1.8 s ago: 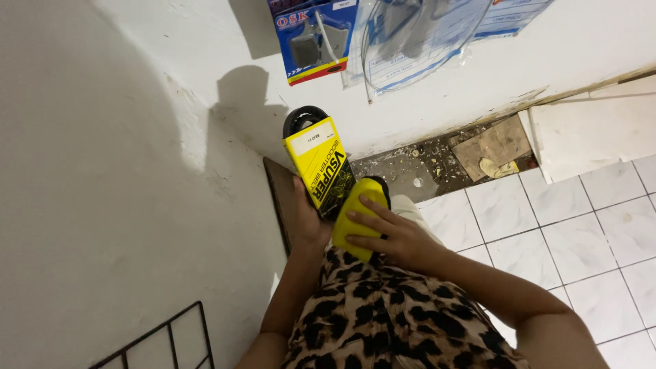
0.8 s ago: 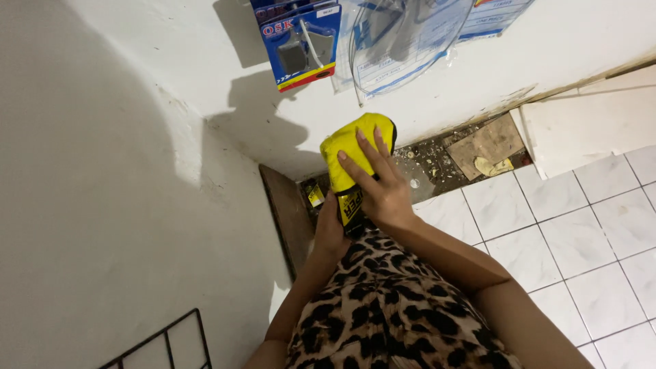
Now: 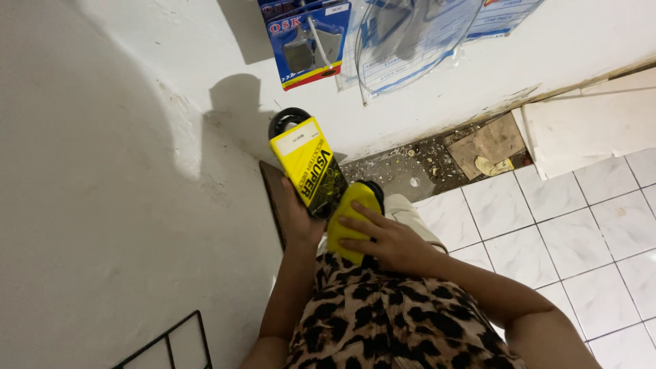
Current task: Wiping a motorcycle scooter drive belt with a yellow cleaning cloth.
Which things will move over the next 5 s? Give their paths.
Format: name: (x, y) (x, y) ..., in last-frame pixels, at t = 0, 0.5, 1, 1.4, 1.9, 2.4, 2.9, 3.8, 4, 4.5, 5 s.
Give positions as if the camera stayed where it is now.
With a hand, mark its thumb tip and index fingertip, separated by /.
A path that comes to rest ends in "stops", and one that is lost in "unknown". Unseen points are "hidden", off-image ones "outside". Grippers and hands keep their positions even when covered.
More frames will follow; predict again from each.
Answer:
scooter drive belt in yellow and black sleeve: (308, 164) (347, 176) (340, 174) (303, 164) (297, 163) (353, 195) (357, 200) (348, 190) (348, 191) (348, 211) (348, 200)
yellow cleaning cloth with black trim: (355, 220) (391, 140) (354, 168) (339, 209) (366, 203) (361, 156) (385, 167) (400, 158) (403, 148) (369, 177) (378, 172)
left hand: (283, 177)/(304, 166) (325, 189)/(341, 178) (340, 194)/(336, 177) (277, 178)/(309, 170) (268, 180)/(289, 162) (342, 206)/(340, 182) (339, 202)/(346, 187) (331, 196)/(340, 188) (332, 197)/(340, 190) (336, 198)/(356, 196) (332, 198)/(346, 194)
right hand: (358, 247)/(341, 238) (399, 152)/(377, 136) (356, 190)/(339, 180) (345, 233)/(323, 228) (383, 210)/(359, 202) (381, 160)/(353, 159) (401, 185)/(379, 171) (381, 172)/(409, 122) (392, 155)/(415, 122) (373, 198)/(358, 190) (418, 205)/(381, 184)

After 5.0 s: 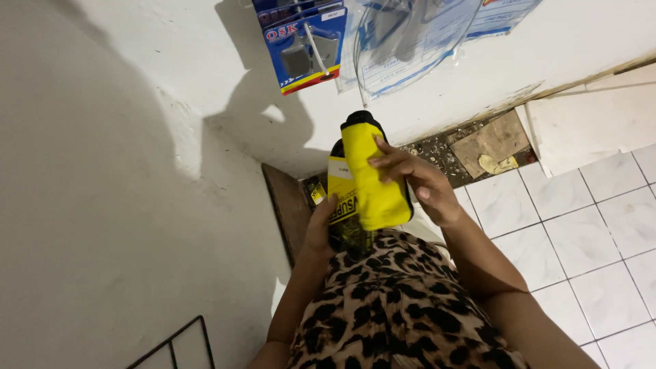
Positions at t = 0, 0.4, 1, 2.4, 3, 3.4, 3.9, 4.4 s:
scooter drive belt in yellow and black sleeve: (347, 200) (343, 192) (350, 200) (352, 193) (331, 195) (341, 197) (332, 201) (331, 198)
yellow cleaning cloth with black trim: (375, 172) (374, 165) (387, 182) (399, 168) (372, 200) (379, 207) (379, 210) (375, 214)
left hand: (331, 199)/(346, 194) (327, 198)/(336, 192) (335, 196)/(346, 199) (337, 207)/(341, 187) (314, 191)/(343, 186) (321, 197)/(339, 191) (312, 198)/(330, 191) (311, 192)/(337, 184)
right hand: (416, 203)/(378, 183) (377, 231)/(380, 181) (383, 196)/(379, 191) (370, 192)/(397, 142) (373, 196)/(370, 177) (372, 199)/(373, 180) (374, 193)/(368, 177) (365, 228)/(361, 190)

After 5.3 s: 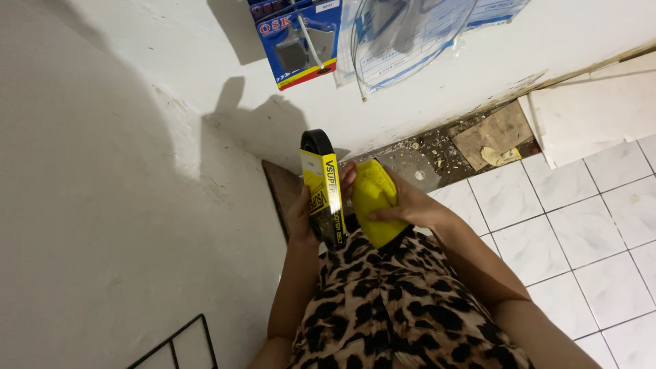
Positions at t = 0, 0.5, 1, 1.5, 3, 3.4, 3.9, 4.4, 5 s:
scooter drive belt in yellow and black sleeve: (323, 189) (334, 191) (343, 187) (370, 188) (393, 166) (367, 140) (358, 142) (358, 154) (360, 159)
yellow cleaning cloth with black trim: (376, 203) (379, 190) (408, 162) (414, 181) (432, 185) (407, 180) (391, 187) (374, 187) (370, 194)
left hand: (302, 182)/(338, 167) (314, 185)/(340, 172) (326, 195)/(334, 187) (362, 195)/(361, 186) (382, 168)/(382, 163) (351, 144)/(358, 133) (341, 155)/(350, 145) (355, 142)/(359, 152) (353, 144)/(361, 159)
right hand: (366, 219)/(365, 166) (370, 197)/(375, 174) (409, 162)/(418, 138) (405, 206)/(412, 176) (412, 203)/(439, 163) (395, 190)/(410, 152) (397, 183)/(397, 172) (379, 192)/(373, 181) (382, 207)/(373, 193)

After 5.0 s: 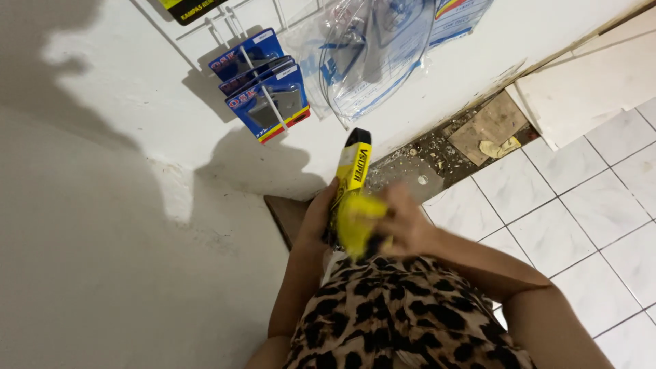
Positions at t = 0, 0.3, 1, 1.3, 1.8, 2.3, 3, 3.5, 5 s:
scooter drive belt in yellow and black sleeve: (348, 190) (352, 195) (345, 194) (343, 194) (347, 198) (348, 203) (362, 200) (371, 198) (367, 202)
yellow cleaning cloth with black trim: (361, 223) (387, 175) (383, 170) (366, 208) (385, 174) (384, 197) (456, 150) (453, 156) (393, 179)
left hand: (338, 178)/(350, 188) (341, 184)/(348, 191) (333, 186)/(342, 189) (330, 184)/(339, 186) (336, 188)/(342, 187) (335, 193)/(351, 197) (335, 180)/(370, 182) (336, 205)/(371, 185) (350, 226)/(358, 198)
right hand: (373, 235)/(364, 221) (389, 205)/(380, 174) (386, 206)/(371, 174) (368, 218)/(362, 199) (385, 202)/(375, 173) (386, 222)/(377, 191) (458, 143)/(457, 141) (448, 159)/(452, 149) (388, 200)/(388, 169)

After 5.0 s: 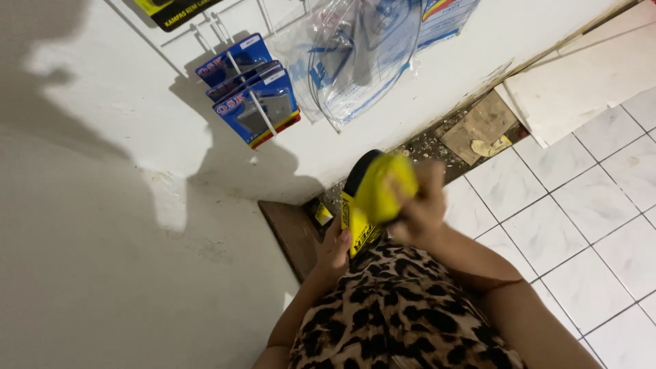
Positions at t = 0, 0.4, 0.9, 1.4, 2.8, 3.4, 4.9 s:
scooter drive belt in yellow and black sleeve: (362, 210) (362, 202) (363, 209) (375, 214) (373, 223) (357, 211) (333, 210)
yellow cleaning cloth with black trim: (386, 189) (370, 215) (400, 166) (424, 157) (433, 205) (410, 221) (394, 175)
left hand: (346, 235)/(353, 207) (346, 238)/(349, 208) (346, 237)/(350, 201) (381, 252)/(352, 190) (386, 268)/(374, 211) (370, 257)/(360, 201) (341, 250)/(332, 199)
right hand: (383, 209)/(382, 179) (372, 209)/(379, 198) (384, 203)/(395, 160) (411, 159)/(416, 132) (435, 236)/(423, 196) (420, 246)/(403, 208) (393, 185)/(391, 174)

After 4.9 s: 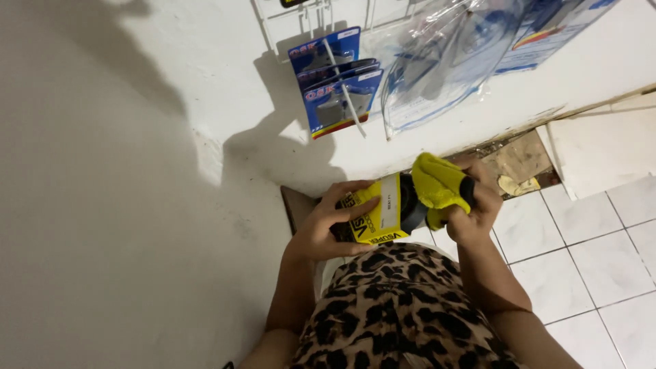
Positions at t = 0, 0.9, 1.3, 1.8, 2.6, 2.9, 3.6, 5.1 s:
scooter drive belt in yellow and black sleeve: (376, 210) (371, 208) (386, 231) (381, 211) (391, 214) (394, 222) (389, 214) (384, 201)
yellow cleaning cloth with black trim: (442, 188) (422, 205) (418, 195) (437, 196) (441, 176) (433, 185) (450, 198) (456, 195)
left hand: (376, 251)/(379, 199) (373, 252)/(375, 200) (372, 273)/(387, 221) (373, 253)/(380, 203) (380, 255)/(391, 205) (376, 263)/(395, 211) (397, 255)/(394, 201) (355, 204)/(394, 187)
right hand: (438, 197)/(438, 185) (422, 234)/(416, 199) (430, 198)/(426, 208) (436, 207)/(432, 188) (436, 179)/(440, 181) (428, 188)/(428, 186) (441, 215)/(449, 188) (464, 191)/(458, 185)

